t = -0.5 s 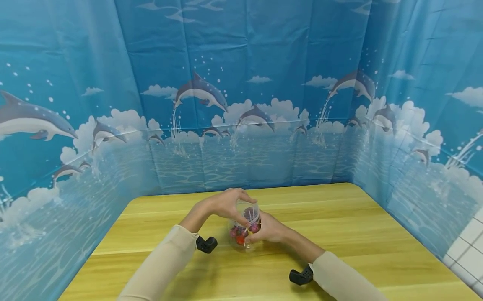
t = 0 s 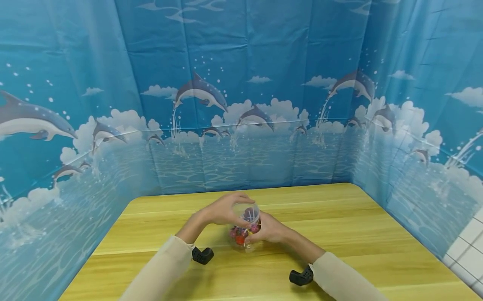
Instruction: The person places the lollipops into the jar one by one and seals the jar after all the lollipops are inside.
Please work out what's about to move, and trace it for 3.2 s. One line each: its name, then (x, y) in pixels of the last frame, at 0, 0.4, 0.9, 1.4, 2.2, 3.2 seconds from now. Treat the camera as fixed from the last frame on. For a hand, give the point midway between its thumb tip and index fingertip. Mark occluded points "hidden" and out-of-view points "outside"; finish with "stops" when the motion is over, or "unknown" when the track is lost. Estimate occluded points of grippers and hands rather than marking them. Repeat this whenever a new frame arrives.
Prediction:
left hand: (261, 213) (260, 213) (249, 206) (256, 206) (250, 206) (249, 206)

